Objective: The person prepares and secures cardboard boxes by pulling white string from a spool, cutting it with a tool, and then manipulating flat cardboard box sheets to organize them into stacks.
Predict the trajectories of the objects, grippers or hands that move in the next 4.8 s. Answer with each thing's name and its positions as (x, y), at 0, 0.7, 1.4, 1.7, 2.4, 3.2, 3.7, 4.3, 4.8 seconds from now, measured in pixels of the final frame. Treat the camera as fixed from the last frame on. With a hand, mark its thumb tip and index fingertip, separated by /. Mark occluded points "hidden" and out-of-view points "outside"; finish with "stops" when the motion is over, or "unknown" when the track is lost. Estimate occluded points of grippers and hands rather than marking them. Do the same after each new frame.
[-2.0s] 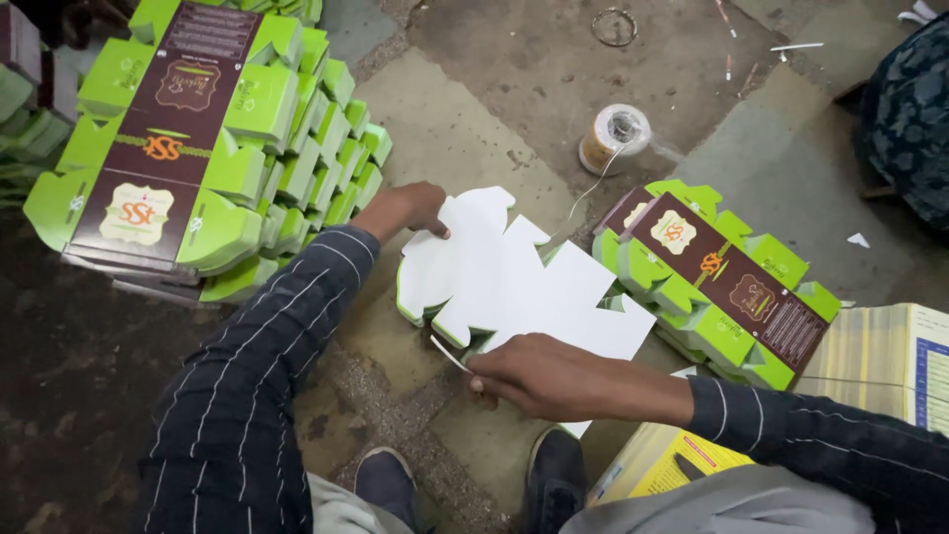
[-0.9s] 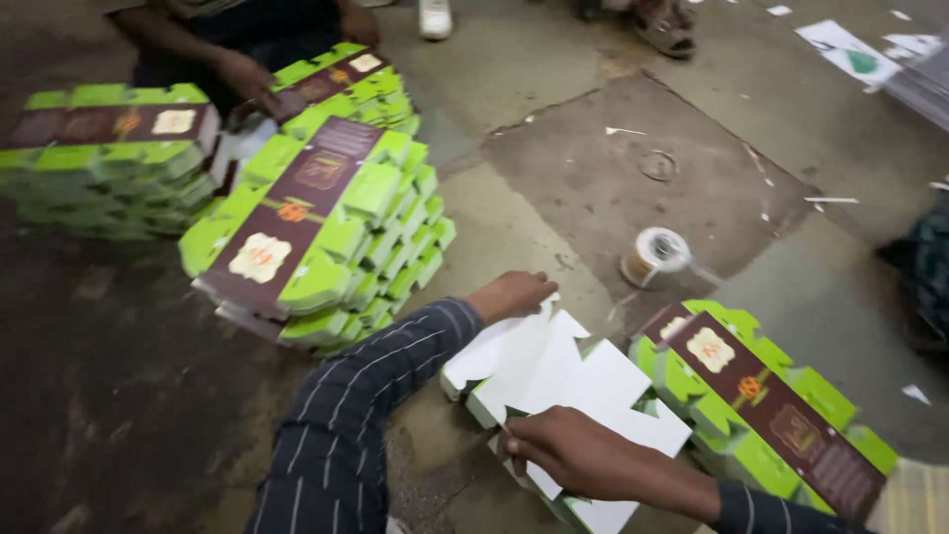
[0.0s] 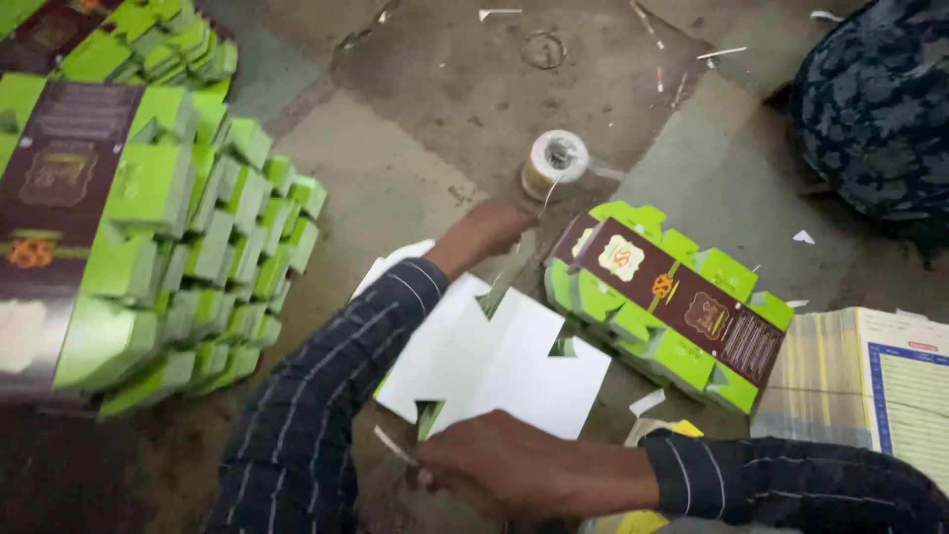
white string: (531, 225) (531, 231) (557, 244) (563, 251) (536, 247) (466, 237) (431, 294) (438, 296) (433, 376)
left hand: (514, 235)/(534, 229) (532, 268)/(529, 266) (518, 278)/(511, 273) (519, 280)/(516, 276) (502, 287)/(494, 280) (522, 278)/(524, 274) (445, 332)/(449, 327) (473, 342)/(466, 342) (450, 349)/(449, 350)
right hand: (436, 474)/(435, 472) (435, 456)/(442, 467) (424, 501)/(420, 487) (435, 508)/(424, 496) (410, 480)/(403, 462) (393, 444)/(396, 448) (399, 441)/(400, 452) (392, 462)/(393, 472) (396, 443)/(392, 454)

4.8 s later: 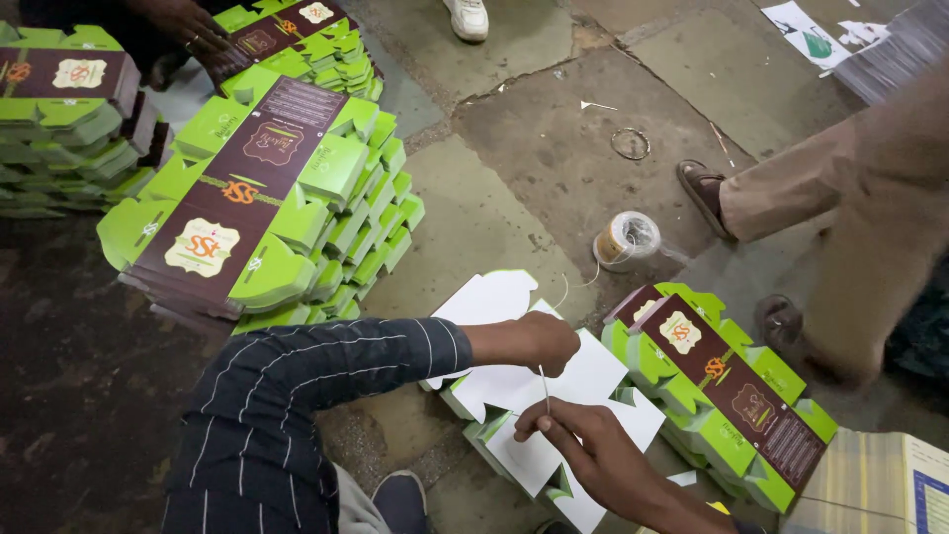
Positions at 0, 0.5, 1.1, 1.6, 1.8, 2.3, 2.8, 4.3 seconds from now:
white string: (546, 378) (559, 365) (574, 350) (566, 339) (563, 346) (578, 337) (572, 372) (526, 363)
left hand: (545, 362)/(541, 364) (534, 375)/(535, 373) (546, 369)/(544, 365) (538, 360)/(551, 355) (532, 368)/(536, 367) (571, 343)/(554, 345) (570, 334)/(562, 337) (542, 364)/(543, 368)
right hand: (539, 420)/(526, 432) (550, 409)/(536, 419) (576, 383)/(553, 391) (600, 331)/(582, 336) (607, 326)/(587, 333) (588, 360)/(570, 360) (557, 401)/(543, 406) (543, 377)/(534, 372)

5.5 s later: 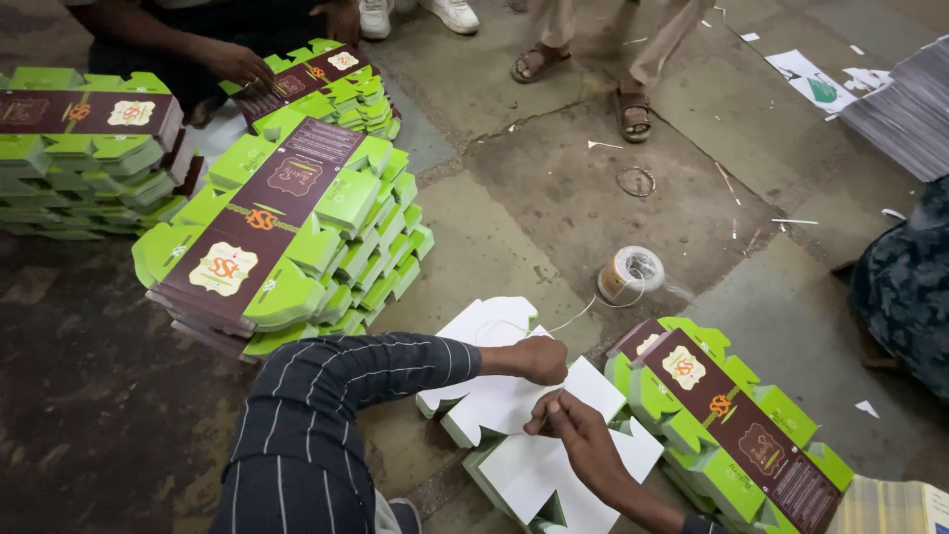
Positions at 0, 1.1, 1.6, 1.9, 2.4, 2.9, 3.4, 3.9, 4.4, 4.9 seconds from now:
white string: (552, 371) (540, 380) (560, 368) (538, 382) (531, 398) (536, 406) (533, 402) (539, 383) (542, 403) (546, 407)
left hand: (556, 372)/(548, 371) (534, 379)/(535, 384) (562, 360)/(561, 366) (530, 388)/(530, 386) (512, 408)/(516, 409) (533, 427)/(539, 417) (532, 412)/(530, 411) (530, 413)/(541, 394) (538, 412)/(532, 408) (542, 408)/(545, 419)
right hand: (553, 404)/(539, 417) (551, 393)/(540, 398) (539, 420)/(529, 432) (540, 409)/(532, 420) (540, 417)/(531, 429) (535, 427)/(527, 432) (541, 392)/(535, 395) (539, 389)/(532, 396) (551, 410)/(545, 390) (555, 424)/(548, 412)

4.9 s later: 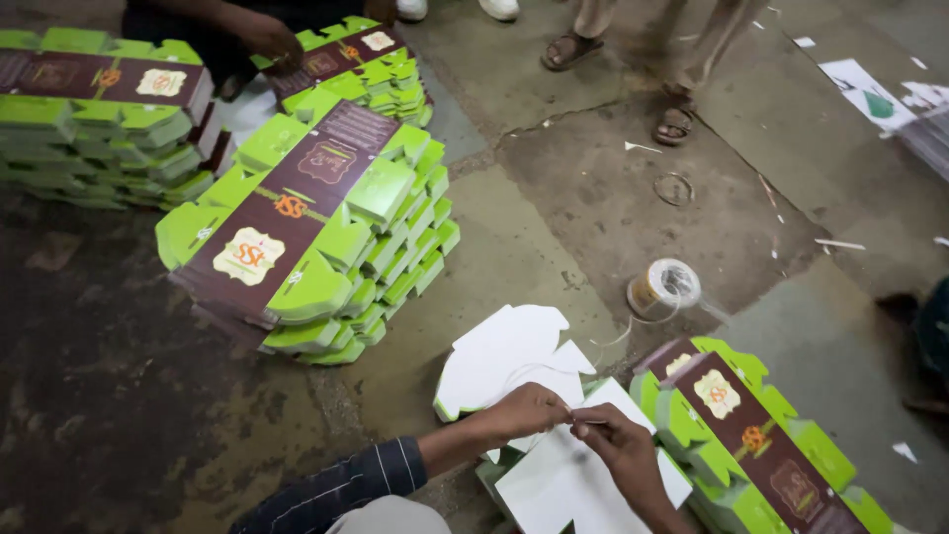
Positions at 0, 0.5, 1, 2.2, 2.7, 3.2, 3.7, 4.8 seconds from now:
white string: (571, 412) (566, 411) (552, 425) (566, 421) (578, 411) (594, 396) (611, 378) (581, 419)
left hand: (567, 413)/(568, 424) (563, 417)/(564, 422) (533, 411)/(525, 409) (545, 368)/(535, 393) (572, 379)/(555, 401) (570, 384)/(563, 406) (596, 388)/(585, 410) (571, 415)/(563, 407)
right hand: (580, 431)/(572, 419) (587, 412)/(582, 413) (588, 430)/(585, 432) (599, 405)/(592, 404) (596, 409)/(592, 410) (590, 424)/(593, 430) (590, 420)/(591, 428) (591, 428)/(587, 430)

